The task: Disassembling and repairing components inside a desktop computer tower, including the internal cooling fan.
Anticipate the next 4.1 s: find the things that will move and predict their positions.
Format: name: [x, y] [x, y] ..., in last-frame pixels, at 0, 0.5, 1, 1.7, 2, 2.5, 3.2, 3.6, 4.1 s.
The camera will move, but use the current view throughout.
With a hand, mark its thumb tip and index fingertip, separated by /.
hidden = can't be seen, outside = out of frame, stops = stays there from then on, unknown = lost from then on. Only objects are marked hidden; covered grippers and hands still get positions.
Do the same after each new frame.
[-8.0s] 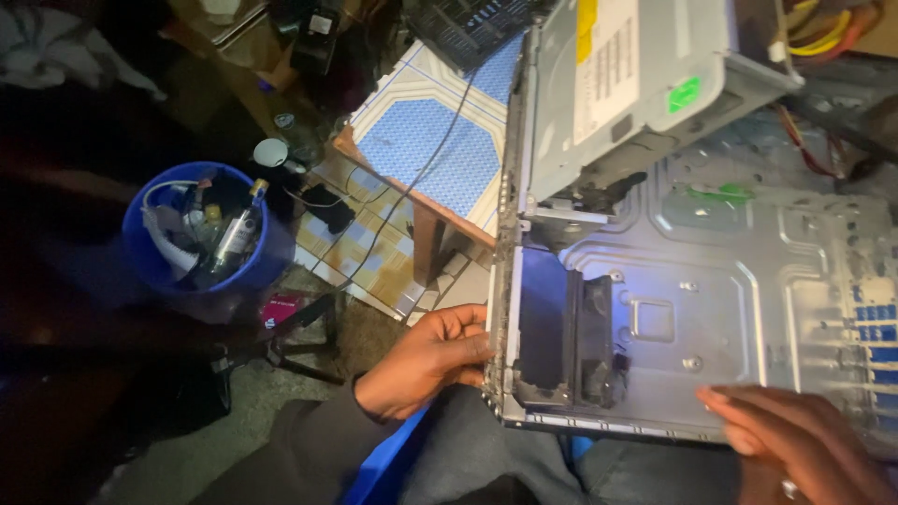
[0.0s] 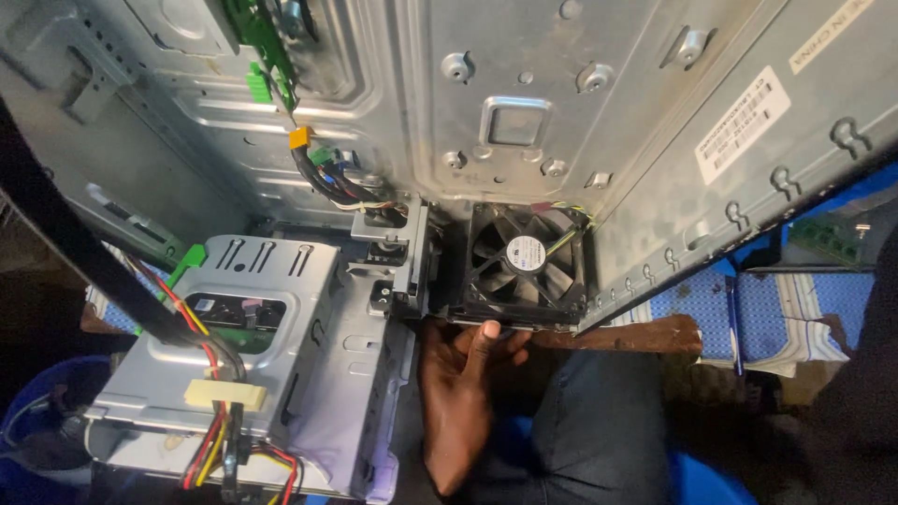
open metal computer case: [421, 196] [426, 210] [419, 219] [403, 233] stops
clear-handled screwdriver: hidden hidden hidden [606, 372] [598, 369] [603, 370] [577, 373] [580, 375] [581, 356]
left hand: [488, 324]/[473, 309] [489, 328]/[485, 333] [519, 370]/[491, 331] [553, 346]/[495, 296] [551, 338]/[484, 296] [539, 328]/[495, 298] [537, 317]/[499, 296] [516, 337]/[456, 292] [486, 386]/[449, 349]

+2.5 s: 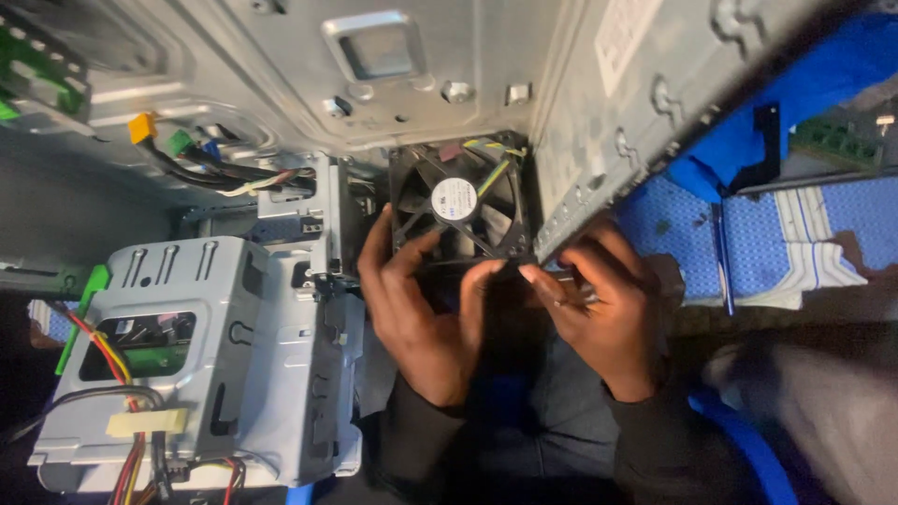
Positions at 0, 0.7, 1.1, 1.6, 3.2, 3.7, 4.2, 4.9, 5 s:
open metal computer case: [323, 161] [319, 165] [321, 166] [329, 166] hidden [355, 128] [303, 145] stops
clear-handled screwdriver: [578, 295] [549, 301] [553, 303] [555, 279] [504, 279] [461, 278] [416, 322] [432, 473] [427, 493]
left hand: [492, 258]/[426, 232] [487, 246]/[431, 228] [470, 271]/[375, 232] [447, 329]/[391, 297] unknown
right hand: [531, 267]/[559, 259] [532, 268]/[561, 276] [533, 269]/[566, 279] [532, 248]/[543, 252] [501, 300]/[509, 269] [452, 292]/[446, 259] [394, 339]/[387, 287] [398, 471]/[391, 399] [406, 419]/[398, 367]

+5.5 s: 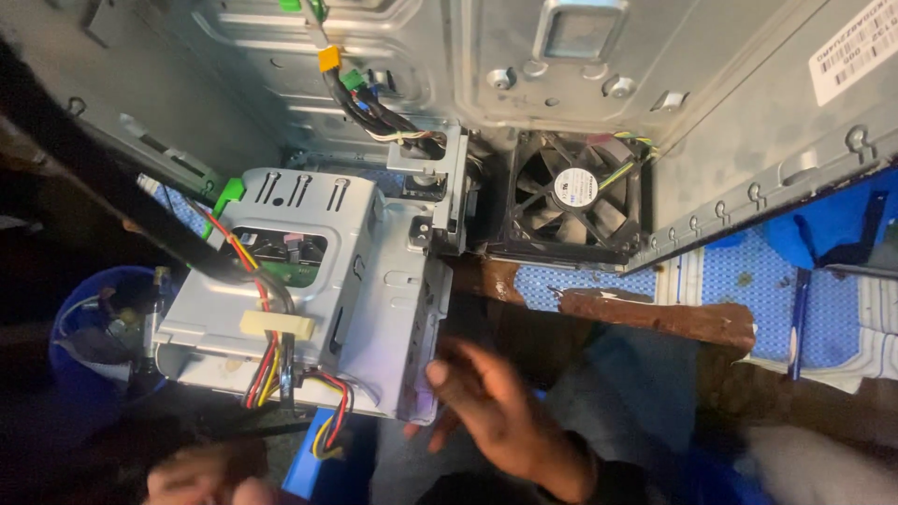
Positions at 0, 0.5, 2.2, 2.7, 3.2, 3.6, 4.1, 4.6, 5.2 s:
open metal computer case: [435, 147] [439, 153] hidden hidden [428, 121] [432, 126] [436, 128] stops
clear-handled screwdriver: [312, 471] [137, 464] [436, 97] [410, 113] [400, 144] [403, 172] [401, 186] [393, 176] [388, 175]
left hand: [222, 467]/[206, 473] [181, 431]/[200, 430] unknown
right hand: [437, 369]/[412, 362] [431, 368]/[397, 384] [442, 83]/[439, 74] [412, 87]/[414, 79] [394, 118]/[403, 114] [390, 154]/[429, 147] [394, 162]/[424, 152] [374, 143]/[418, 154] [366, 159]/[432, 145]

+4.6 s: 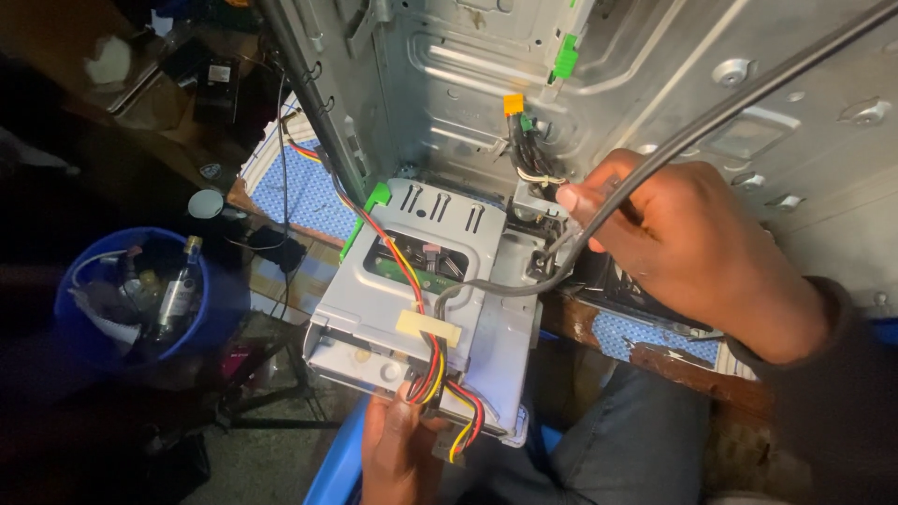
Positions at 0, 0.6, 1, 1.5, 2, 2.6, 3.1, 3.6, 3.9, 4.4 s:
clear-handled screwdriver: [564, 236] [561, 235] [561, 240] [580, 205] [567, 200] [564, 216] [562, 218] [554, 215] hidden hidden
right hand: [563, 205]/[589, 221] [552, 217]/[609, 218] [551, 222]/[600, 219] [557, 199]/[531, 160] [568, 158]/[529, 162] [616, 117]/[578, 141] [568, 152]/[540, 121] [580, 136]/[538, 144] [613, 106]/[581, 174] [609, 117]/[598, 199]

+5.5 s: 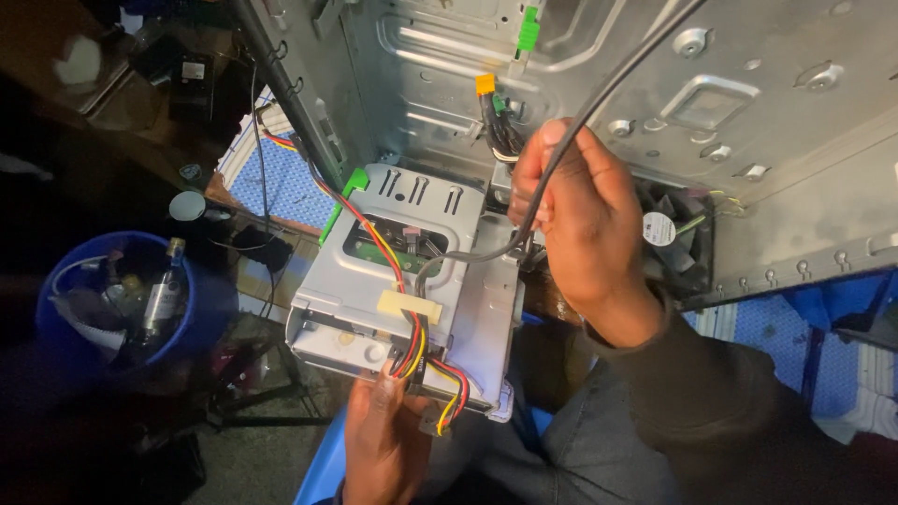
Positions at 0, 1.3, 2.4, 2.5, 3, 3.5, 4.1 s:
open metal computer case: [505, 154] [506, 158] [507, 153] [510, 154] [509, 152] [514, 154] [534, 172]
right hand: [556, 132]/[530, 170] [575, 115]/[573, 193] [559, 96]/[546, 161] [563, 100]/[556, 173] [559, 89]/[563, 167] [572, 112]/[590, 186] [723, 244]/[723, 227]

